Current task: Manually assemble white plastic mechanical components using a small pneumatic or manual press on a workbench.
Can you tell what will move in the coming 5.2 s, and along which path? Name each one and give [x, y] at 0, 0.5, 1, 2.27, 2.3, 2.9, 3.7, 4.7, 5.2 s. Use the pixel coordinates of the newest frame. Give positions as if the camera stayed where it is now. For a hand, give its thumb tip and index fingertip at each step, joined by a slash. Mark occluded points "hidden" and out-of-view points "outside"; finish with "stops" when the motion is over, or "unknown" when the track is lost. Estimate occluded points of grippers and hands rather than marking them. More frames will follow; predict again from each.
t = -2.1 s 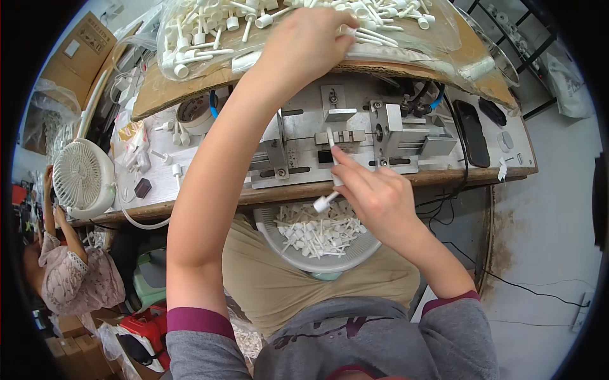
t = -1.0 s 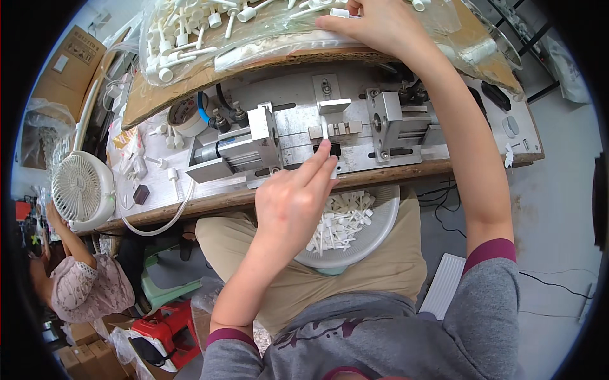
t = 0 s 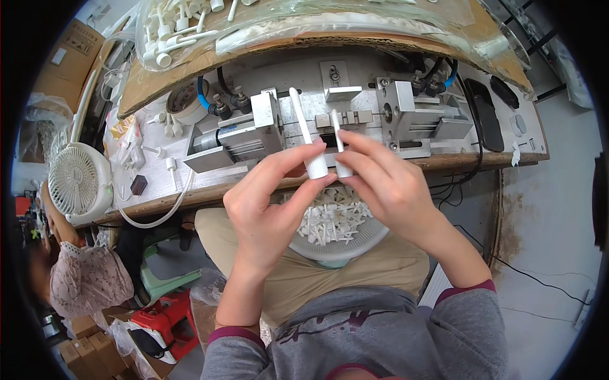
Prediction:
white plastic stem with cap: [340, 147] [334, 134] hidden hidden hidden hidden hidden hidden hidden
white plastic stem with cap: [307, 138] [303, 137] [334, 128] [353, 179] [353, 185] [317, 161] [333, 123] hidden hidden
white plastic stem with cap: hidden hidden hidden outside outside [380, 96] [382, 170] [334, 124] hidden
white plastic stem with cap: hidden hidden hidden hidden hidden [397, 117] [404, 180] [390, 165] [337, 147]
white plastic stem with cap: hidden hidden hidden outside outside [455, 102] [440, 142] [433, 145] [438, 137]
white plastic stem with cap: hidden hidden hidden outside outside [487, 115] [460, 130] [464, 142] [462, 156]
left hand: [317, 178]/[312, 144] [312, 178]/[308, 144] [337, 168]/[336, 148] [351, 211]/[358, 176] [352, 207]/[353, 164] [338, 207]/[328, 165] [355, 188]/[359, 154] [358, 187]/[362, 148] [339, 183]/[339, 158]
right hand: [352, 179]/[347, 157] [351, 167]/[353, 150] outside outside outside [421, 99]/[400, 102] [420, 126]/[404, 150] [440, 111]/[406, 146] [413, 123]/[391, 118]

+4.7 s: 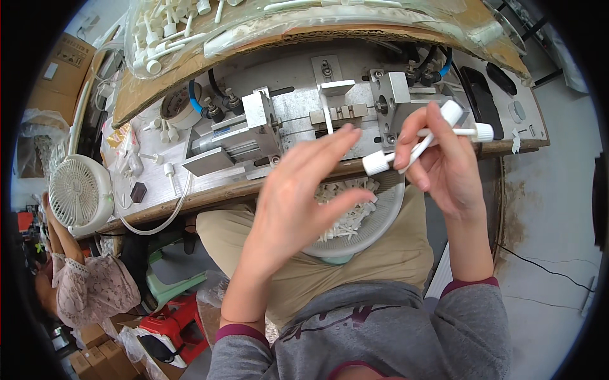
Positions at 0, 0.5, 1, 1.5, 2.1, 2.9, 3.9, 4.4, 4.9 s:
white plastic stem with cap: [387, 159] [333, 143] [329, 123] hidden hidden hidden hidden hidden hidden
white plastic stem with cap: [431, 136] [436, 127] [417, 159] [326, 145] hidden hidden hidden hidden hidden
white plastic stem with cap: [462, 132] [461, 146] [434, 190] [425, 188] [401, 195] [331, 130] [326, 136] hidden hidden
white plastic stem with cap: hidden hidden hidden hidden hidden hidden [371, 205] [342, 225] [340, 222]
left hand: [356, 183]/[358, 142] [338, 179]/[335, 153] [356, 181]/[349, 147] [335, 177]/[332, 151] [358, 215]/[356, 168] [335, 168]/[340, 151] [358, 212]/[358, 217] [335, 199]/[333, 222] [332, 195]/[322, 219]
right hand: [436, 101]/[403, 139] [409, 114]/[387, 110] [397, 139]/[382, 107] [399, 132]/[389, 92] [396, 126]/[377, 99] [346, 213]/[342, 210] [388, 192]/[385, 187] [365, 223]/[364, 214] [356, 221]/[357, 218]

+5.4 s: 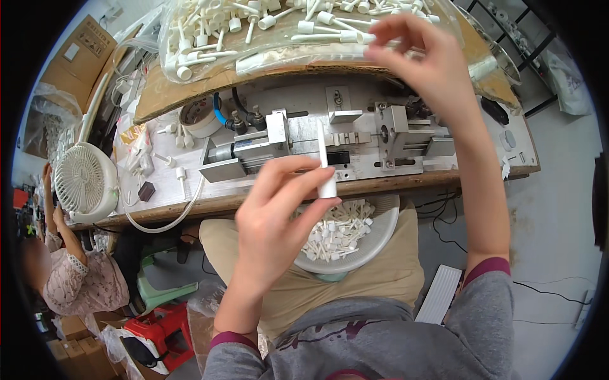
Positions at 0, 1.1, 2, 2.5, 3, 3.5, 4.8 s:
white plastic stem with cap: [324, 163] [337, 155] hidden hidden hidden hidden hidden
white plastic stem with cap: hidden [352, 36] [335, 143] [339, 165] hidden hidden hidden
white plastic stem with cap: hidden hidden [437, 166] [362, 177] [335, 142] [338, 164] hidden
white plastic stem with cap: hidden hidden [420, 160] [391, 183] [405, 189] [385, 193] [336, 172]
white plastic stem with cap: hidden hidden [414, 129] [388, 147] [416, 182] [400, 185] [366, 160]
left hand: [330, 201]/[328, 171] [345, 180]/[336, 136] [341, 184]/[341, 165] [358, 214]/[362, 186] [336, 181]/[339, 163] [362, 232]/[374, 213] [350, 61]/[348, 38]
right hand: [369, 54]/[366, 35] [386, 15]/[376, 12] [410, 164]/[419, 144] [386, 188]/[384, 166] [391, 184]/[403, 178] [380, 182]/[383, 183] [367, 190]/[367, 172]

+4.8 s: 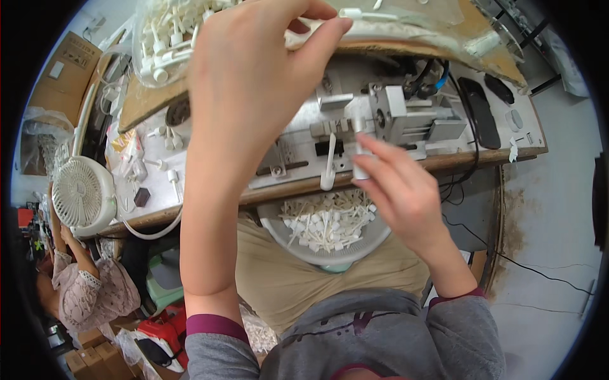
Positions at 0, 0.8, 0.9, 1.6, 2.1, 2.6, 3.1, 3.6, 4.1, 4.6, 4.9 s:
white plastic stem with cap: [360, 150] [328, 141] [328, 139] [323, 139] hidden hidden hidden hidden hidden hidden hidden
white plastic stem with cap: [366, 15] [391, 19] [391, 14] [254, 67] [292, 164] [337, 154] [327, 132] [333, 129] [335, 199] hidden hidden
white plastic stem with cap: hidden hidden hidden hidden hidden hidden hidden hidden [344, 148] [327, 129] [327, 137]
white plastic stem with cap: hidden hidden hidden hidden hidden hidden hidden hidden hidden [301, 19] [287, 12]
left hand: [333, 39]/[329, 14] [367, 30]/[357, 24] [368, 27]/[354, 22] [288, 100]/[259, 77] [298, 205]/[298, 176] [345, 188]/[344, 163] [334, 175]/[333, 157] [335, 173]/[334, 156] [346, 213]/[337, 177] [287, 22]/[281, 16] [281, 22]/[277, 15]
right hand: [365, 181]/[364, 162] [349, 183]/[339, 165] [347, 182]/[339, 164] [352, 111]/[351, 83] outside [321, 16]/outside [370, 14]/outside [413, 22]/[420, 20] [360, 182]/[356, 162] [349, 171]/[340, 157] [347, 172]/[346, 157]

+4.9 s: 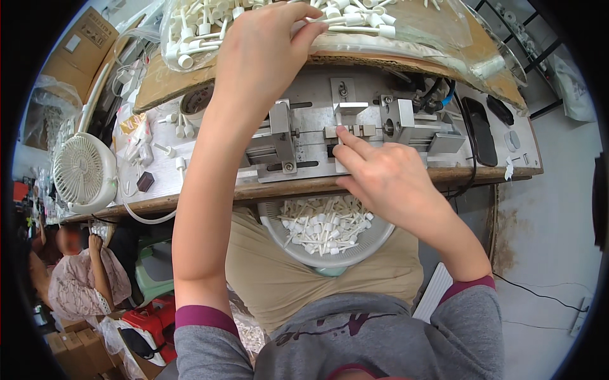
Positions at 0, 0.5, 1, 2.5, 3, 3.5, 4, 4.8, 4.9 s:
white plastic stem with cap: [319, 21] [332, 135] [339, 133] hidden hidden hidden hidden hidden hidden
white plastic stem with cap: hidden hidden hidden [324, 187] [316, 186] [304, 170] [305, 168] [313, 160] [316, 156]
white plastic stem with cap: hidden hidden hidden [388, 159] [397, 168] [395, 164] [390, 161] [407, 158] [408, 160]
white plastic stem with cap: hidden hidden hidden [395, 167] [403, 174] [398, 168] [396, 167] [411, 165] [411, 164]
left hand: [313, 29]/[308, 22] [333, 170]/[336, 138] [341, 174]/[343, 156] [341, 218]/[336, 203] [336, 214]/[328, 202] [329, 200]/[323, 193] [325, 196]/[319, 186] [327, 190]/[324, 180] [329, 186]/[327, 174]
right hand: [354, 175]/[355, 160] [357, 31]/[373, 11] [386, 16]/[384, 1] [411, 159]/[399, 153] [414, 170]/[402, 160] [410, 162]/[399, 156] [405, 162]/[396, 156] [421, 161]/[412, 152] [422, 162]/[413, 152]

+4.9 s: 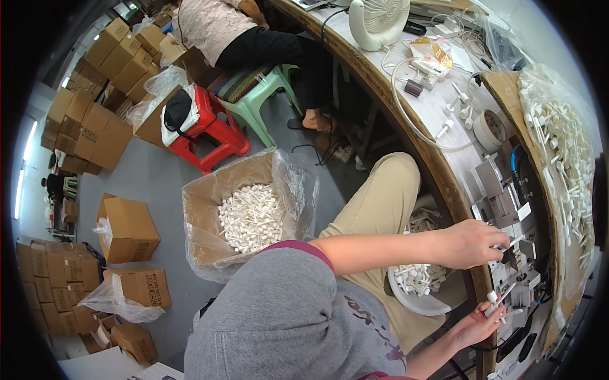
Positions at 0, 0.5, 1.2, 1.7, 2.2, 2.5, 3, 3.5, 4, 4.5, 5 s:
white plastic stem with cap: [500, 300] [499, 300] [499, 301] [506, 291] [511, 260] [513, 251] [504, 257] hidden hidden hidden hidden
white plastic stem with cap: [496, 304] [495, 304] [493, 305] [500, 294] [494, 293] [483, 300] [488, 300] [507, 249] [521, 256] hidden hidden
white plastic stem with cap: [511, 313] [508, 315] [503, 318] [508, 312] [512, 311] [509, 307] [513, 297] [507, 307] [526, 274] [509, 251] [518, 250]
white plastic stem with cap: hidden hidden hidden hidden hidden hidden hidden hidden [568, 226] [560, 214] [569, 258]
left hand: [488, 261]/[495, 256] [487, 271]/[492, 263] [490, 263]/[500, 260] [487, 283]/[508, 275] [491, 271]/[505, 267] [491, 264]/[501, 258] [476, 301]/[495, 299] [490, 264]/[502, 260] [501, 285]/[524, 279] [487, 264]/[498, 260] [502, 274]/[512, 262]
right hand: [501, 310]/[502, 301] [501, 317]/[503, 308] [499, 313]/[498, 303] [504, 303]/[504, 292] [506, 300]/[501, 295] [503, 301]/[493, 298] [508, 296]/[500, 291] [505, 310]/[497, 304] [515, 280]/[511, 266] [561, 218]/[565, 215] [562, 254]/[568, 250]

